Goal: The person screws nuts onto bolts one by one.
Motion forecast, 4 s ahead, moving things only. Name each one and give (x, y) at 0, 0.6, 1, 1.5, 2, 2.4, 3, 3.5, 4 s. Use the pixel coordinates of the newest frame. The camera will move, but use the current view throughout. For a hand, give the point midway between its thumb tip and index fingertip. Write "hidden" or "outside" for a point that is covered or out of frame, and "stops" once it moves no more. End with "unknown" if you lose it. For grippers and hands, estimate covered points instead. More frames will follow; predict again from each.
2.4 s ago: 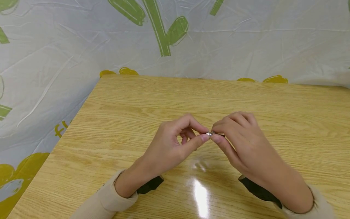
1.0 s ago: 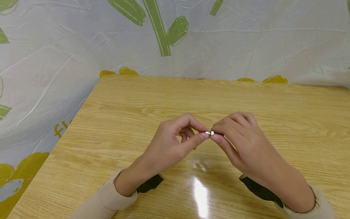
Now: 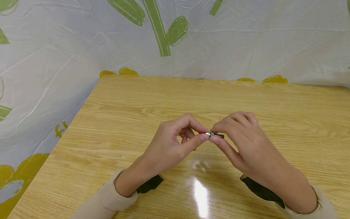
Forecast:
silver bolt: (215, 136) (215, 135) (215, 135) (215, 135) (216, 136) (217, 134) (216, 133) (194, 120) (185, 125)
silver hex nut: (212, 134) (211, 135) (212, 135) (212, 135) (212, 135) (212, 134) (211, 133) (191, 120) (182, 125)
left hand: (213, 136) (212, 136) (213, 136) (213, 136) (214, 136) (214, 135) (214, 134) (195, 121) (186, 127)
right hand: (217, 138) (217, 137) (217, 138) (215, 138) (216, 138) (217, 135) (217, 136) (223, 121) (223, 121)

